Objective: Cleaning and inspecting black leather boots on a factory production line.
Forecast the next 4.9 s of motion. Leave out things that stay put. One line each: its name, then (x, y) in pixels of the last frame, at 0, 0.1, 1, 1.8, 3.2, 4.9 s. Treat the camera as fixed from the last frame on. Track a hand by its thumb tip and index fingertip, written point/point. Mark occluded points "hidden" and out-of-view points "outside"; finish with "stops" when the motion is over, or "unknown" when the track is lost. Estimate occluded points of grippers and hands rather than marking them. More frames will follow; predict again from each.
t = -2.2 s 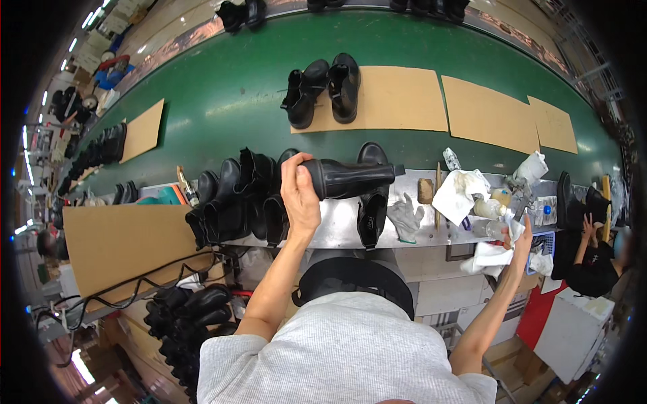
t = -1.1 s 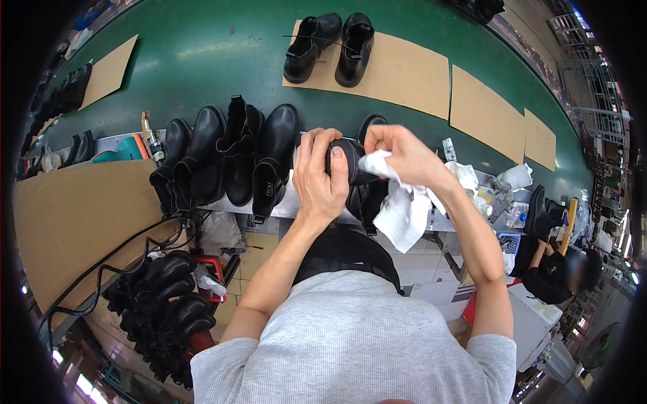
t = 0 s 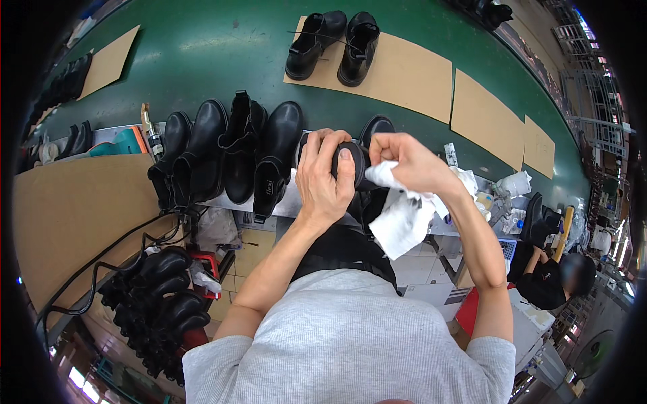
right hand: (373, 172)/(381, 167) (371, 172)/(380, 167) (374, 177)/(383, 170) (376, 173)/(381, 167) (373, 173)/(371, 174) (359, 162)/(361, 163)

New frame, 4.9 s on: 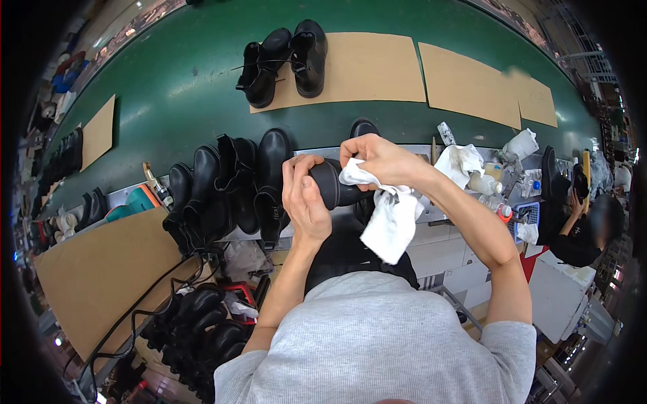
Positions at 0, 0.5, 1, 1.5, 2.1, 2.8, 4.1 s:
black leather ankle boot: (334, 184) (320, 141) (309, 157) (294, 145) (301, 163) (310, 166) (310, 163)
white wiping cloth: (388, 215) (461, 176) (453, 174) stops
brown cleaning block: hidden (431, 167) (412, 165) (376, 163) (369, 176) (378, 183) (388, 159)
left hand: (312, 178)/(317, 162) (291, 159)/(272, 153) (299, 206)/(310, 150) (325, 184)/(322, 123) (349, 193)/(343, 140) (354, 197)/(350, 144) (353, 194)/(351, 145)
right hand: (344, 172)/(347, 172) (464, 145)/(465, 140) (410, 162)/(417, 155) (382, 145)/(378, 134) (366, 157)/(374, 153) (376, 163)/(386, 160) (388, 138)/(398, 139)

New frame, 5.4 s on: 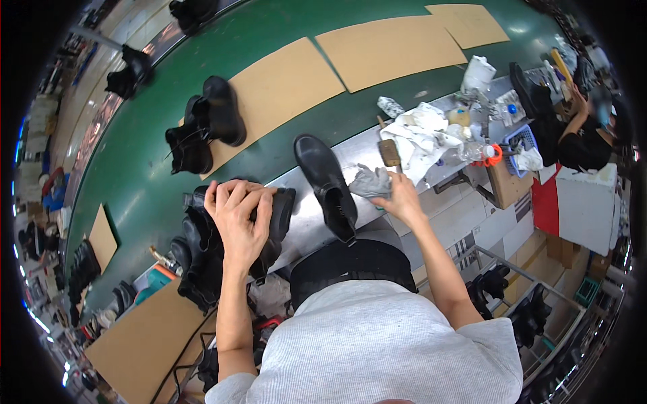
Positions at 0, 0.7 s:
black leather ankle boot: (253, 210) (264, 218)
left hand: (268, 198)/(270, 197) (297, 240)/(268, 213)
right hand: (383, 195)/(388, 178) (422, 126)/(420, 113)

